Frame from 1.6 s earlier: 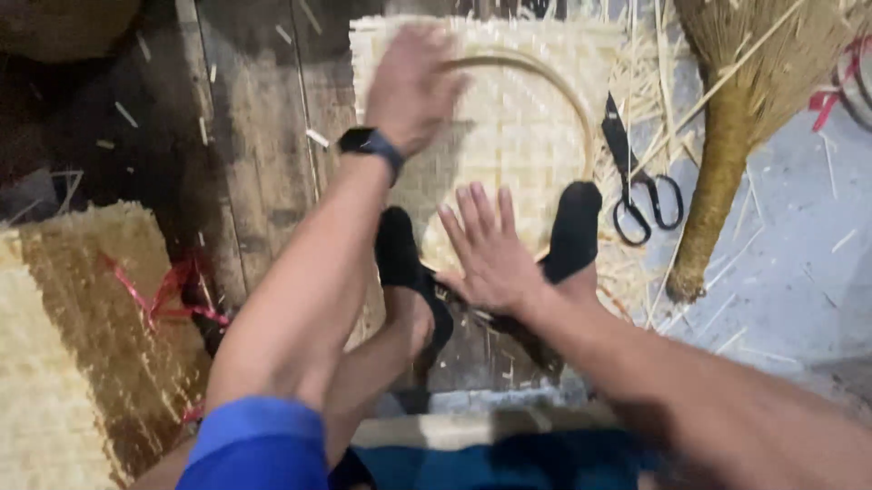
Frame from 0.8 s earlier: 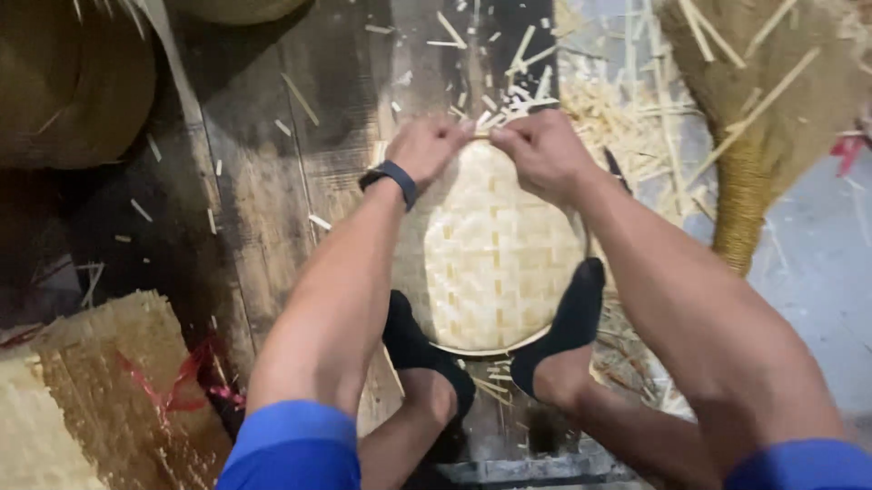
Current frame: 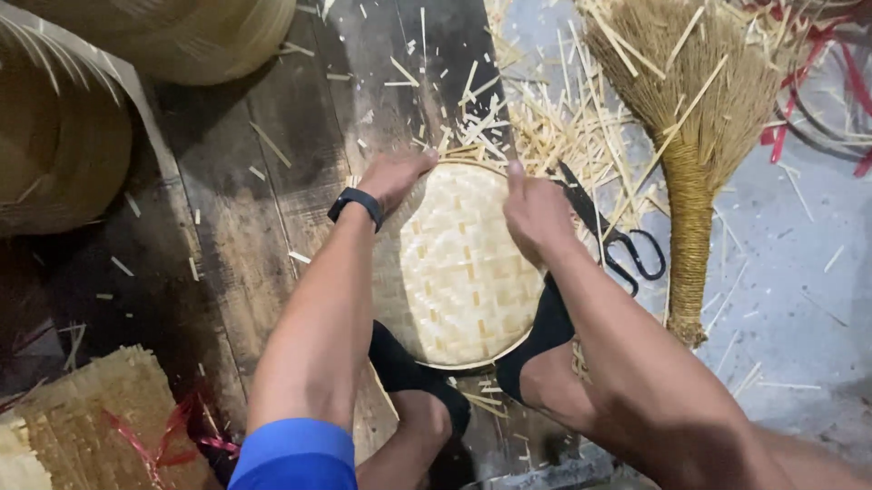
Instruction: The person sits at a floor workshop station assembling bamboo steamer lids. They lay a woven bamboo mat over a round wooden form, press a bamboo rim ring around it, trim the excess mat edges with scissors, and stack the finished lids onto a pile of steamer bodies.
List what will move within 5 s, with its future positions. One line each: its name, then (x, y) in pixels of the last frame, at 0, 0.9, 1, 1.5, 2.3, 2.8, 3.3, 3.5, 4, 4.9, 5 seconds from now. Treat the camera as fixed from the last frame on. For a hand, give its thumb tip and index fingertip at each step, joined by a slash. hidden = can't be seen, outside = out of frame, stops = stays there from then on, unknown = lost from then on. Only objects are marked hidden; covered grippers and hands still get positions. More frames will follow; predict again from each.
woven bamboo mat: (456, 264) (451, 269) (450, 271) (443, 252) (435, 241) (467, 251) (456, 279) (460, 281) (441, 271) stops
bamboo rim ring: (456, 264) (451, 269) (450, 271) (443, 253) (435, 245) (467, 256) (456, 279) (460, 281) (441, 268) stops
round wooden form: hidden hidden hidden hidden hidden (465, 256) (456, 279) (460, 281) (441, 268) stops
black scissors: (606, 234) (606, 234) (606, 234) (606, 234) (606, 234) (606, 234) (590, 229) (587, 251) (544, 236) (529, 203) (567, 205)
left hand: (437, 153)/(434, 163) (349, 200)/(351, 212) (357, 202)/(359, 222) (341, 205)/(334, 211) (322, 244)/(352, 236) (308, 236)/(363, 234) (490, 240)/(398, 232) (495, 226)/(403, 230) (500, 276)/(468, 218) (488, 303)/(482, 235) (482, 310)/(487, 242)
right hand: (520, 163)/(525, 191) (358, 173)/(396, 186) (362, 177)/(414, 185) (494, 165)/(499, 131) (532, 214)/(514, 226) (598, 200)/(545, 207) (608, 271)/(631, 241) (601, 293)/(613, 272) (557, 274)/(587, 263) (556, 229)/(582, 218) (586, 229)/(603, 231)

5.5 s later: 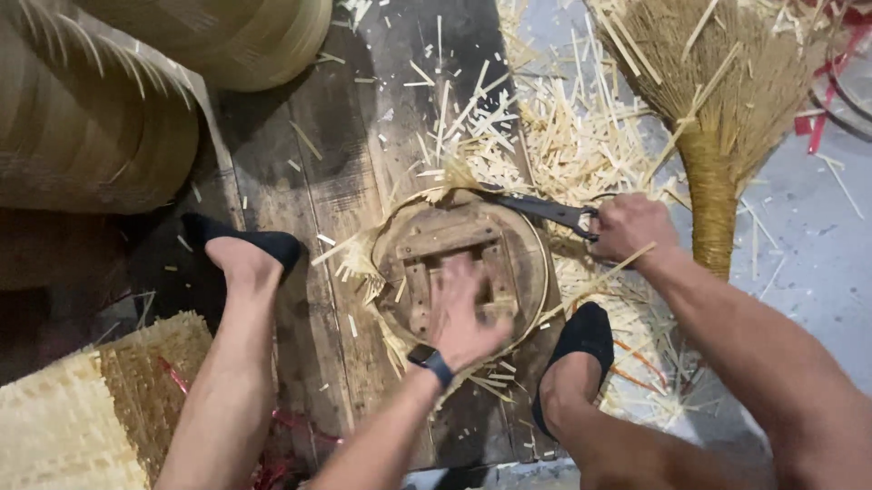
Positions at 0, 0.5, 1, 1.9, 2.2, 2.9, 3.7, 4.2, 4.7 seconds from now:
bamboo rim ring: (459, 275) (462, 281) (461, 282) (455, 283) (457, 287) (456, 291) (459, 289) (454, 299) (454, 296)
round wooden form: (459, 275) (462, 281) (461, 282) (455, 283) (457, 287) (456, 291) (459, 289) (454, 299) (454, 296)
black scissors: (565, 215) (577, 215) (575, 213) (572, 215) (522, 212) (561, 220) (538, 214) (538, 220) (524, 208)
left hand: (506, 324)/(500, 266) (507, 326)/(474, 266) (482, 351)/(484, 284) (505, 316)/(464, 243) (502, 329)/(479, 250) (512, 319)/(463, 259) (505, 335)/(468, 267) (476, 355)/(472, 286) (456, 363)/(478, 296)
right hand: (594, 232)/(614, 222) (601, 236)/(614, 227) (597, 231)/(616, 222) (597, 239)/(608, 227) (562, 234)/(583, 211) (575, 242)/(614, 229) (563, 227)/(592, 215) (583, 221)/(596, 221) (568, 220)/(583, 215)

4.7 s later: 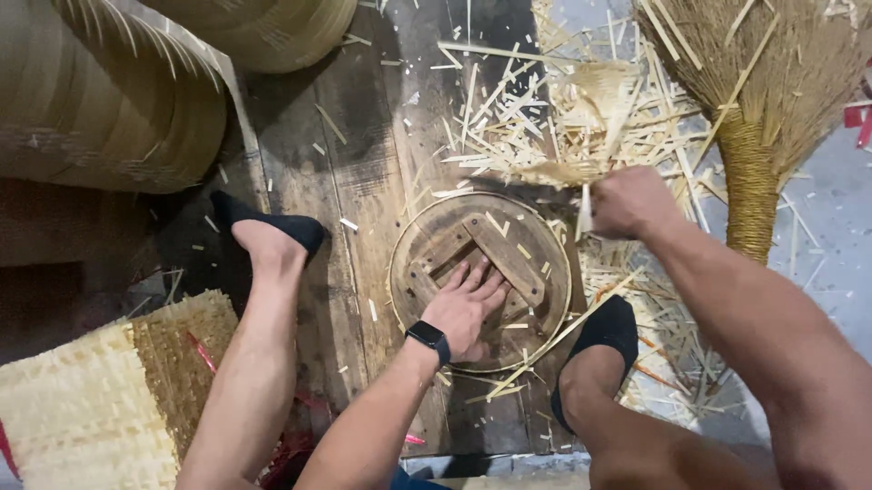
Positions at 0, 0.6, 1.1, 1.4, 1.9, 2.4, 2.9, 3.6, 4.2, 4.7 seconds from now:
woven bamboo mat: hidden hidden hidden hidden hidden hidden hidden (559, 210) (430, 225) (471, 224)
bamboo rim ring: (480, 282) (485, 280) (483, 281) (480, 279) (485, 273) (491, 245) (489, 245) (564, 217) (430, 224) (471, 223)
round wooden form: (480, 282) (486, 280) (488, 280) (483, 278) (485, 273) (490, 246) (488, 246) (591, 257) (525, 246) hidden
black scissors: (556, 196) (665, 184) stops
left hand: (478, 348)/(504, 283) (516, 194)/(511, 190) (531, 211)/(519, 206) (444, 198)/(436, 210) (406, 251)/(398, 250) (422, 291)/(418, 294) (464, 327)/(457, 331) (506, 294)/(469, 239) (310, 194)/(332, 209) (572, 298)/(553, 250)
right hand: (602, 210)/(618, 205) (639, 248)/(657, 234) (561, 271)/(568, 275) (560, 288)/(568, 285) (563, 286)/(569, 286) (574, 265)/(579, 263) (573, 284)/(582, 283) (658, 202)/(582, 207) (613, 266)/(560, 272) (590, 303)/(575, 310)

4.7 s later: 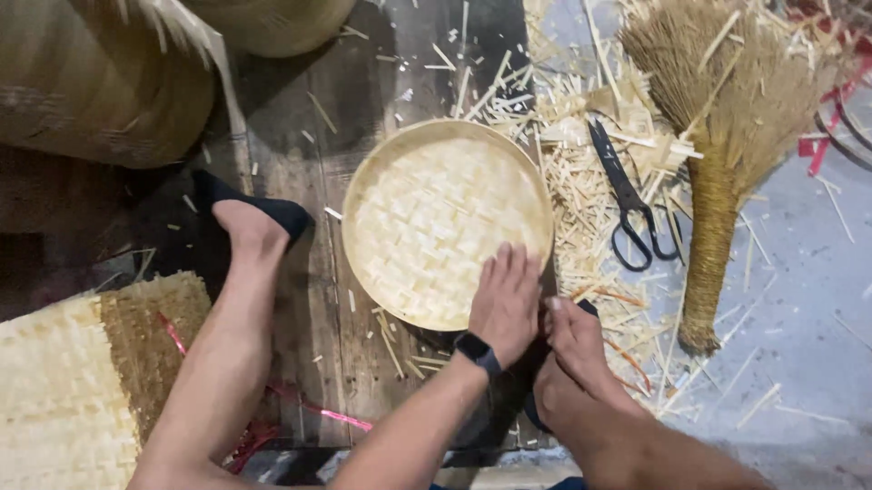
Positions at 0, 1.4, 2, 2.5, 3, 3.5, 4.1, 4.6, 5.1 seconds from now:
woven bamboo mat: (447, 226) outside hidden hidden hidden hidden hidden hidden hidden
bamboo rim ring: (447, 225) outside hidden hidden hidden hidden hidden hidden hidden
woven bamboo mat: (61, 402) (61, 402) (61, 402) outside outside (480, 254) (463, 241) (453, 234) (454, 225)
left hand: (538, 300)/(522, 254) outside (186, 405)/(90, 406) (77, 404)/(57, 404) outside (469, 335)/(463, 299) (399, 265)/(388, 264) (396, 273)/(391, 271) (483, 308)/(473, 244)
right hand: (554, 308)/(541, 315) (570, 325)/(561, 328) (555, 301)/(549, 310) (557, 304)/(551, 313) (562, 302)/(552, 310) (570, 256)/(570, 258) (471, 287)/(469, 247) (462, 284)/(459, 244) (551, 271)/(556, 238)

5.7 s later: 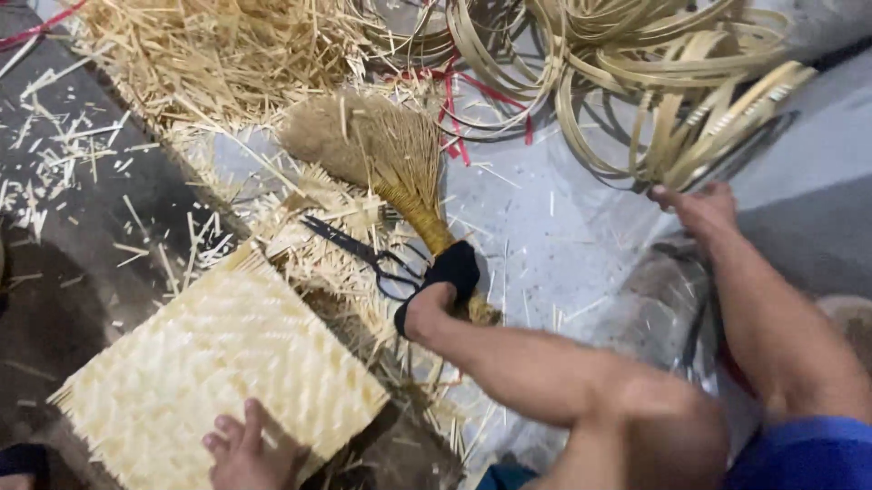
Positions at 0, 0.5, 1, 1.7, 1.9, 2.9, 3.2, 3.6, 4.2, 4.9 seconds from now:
woven bamboo mat: (218, 381) (218, 381) (218, 381) (218, 381) (218, 381) (218, 381) (218, 381) (218, 381) (218, 381) (259, 402)
bamboo rim ring: hidden hidden hidden (616, 120) (407, 205) (236, 382) (270, 373) (278, 370) (288, 373) (279, 389)
bunch of bamboo rim rings: (695, 122) (663, 133) (591, 223) (564, 247) stops
right hand: (654, 191)/(686, 187) (573, 172)/(596, 151) (624, 303)/(622, 284) (606, 262)/(594, 249) (539, 281)/(499, 279) (277, 307)/(289, 302) (311, 328)/(310, 307) (318, 325)/(323, 308) (322, 319)/(327, 306) outside/(241, 462)

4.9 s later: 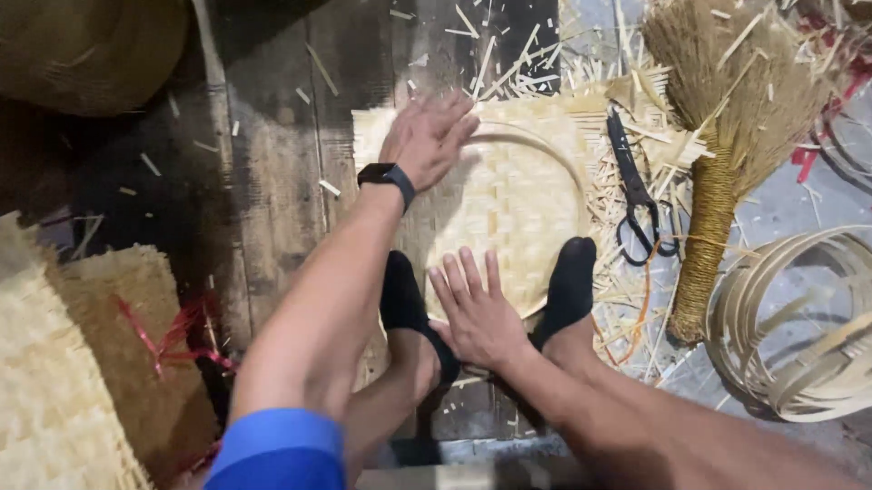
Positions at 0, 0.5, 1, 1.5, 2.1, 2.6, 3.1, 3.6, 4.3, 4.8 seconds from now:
round wooden form: hidden hidden hidden hidden hidden hidden hidden hidden (489, 227) (473, 206)
black scissors: (635, 191) (635, 191) (635, 191) (635, 191) (635, 191) (635, 191) (635, 191) (635, 191) (627, 194) (611, 237)
woven bamboo mat: (484, 225) (485, 222) (479, 224) (478, 243) (487, 233) (481, 230) (487, 199) (463, 223) (489, 224) (473, 203)
bamboo rim ring: (490, 225) (485, 228) (478, 229) (476, 245) (486, 235) (481, 232) (487, 202) (462, 225) (489, 227) (472, 203)
left hand: (465, 129)/(456, 111) (470, 120)/(470, 119) (474, 114)/(458, 135) (465, 116)/(452, 135) (429, 106)/(421, 102) (377, 146)/(383, 171) (329, 171)/(332, 180) (357, 185)/(388, 182) (478, 184)/(412, 175) (528, 219)/(496, 166)
right hand: (439, 318)/(449, 262) (480, 159)/(479, 139) (538, 135)/(543, 137) (548, 148)/(545, 179) (457, 101)/(468, 93) (407, 128)/(438, 125) (764, 268)/(768, 256) (573, 197)/(541, 202) (615, 236)/(639, 220) (613, 271)/(615, 263)

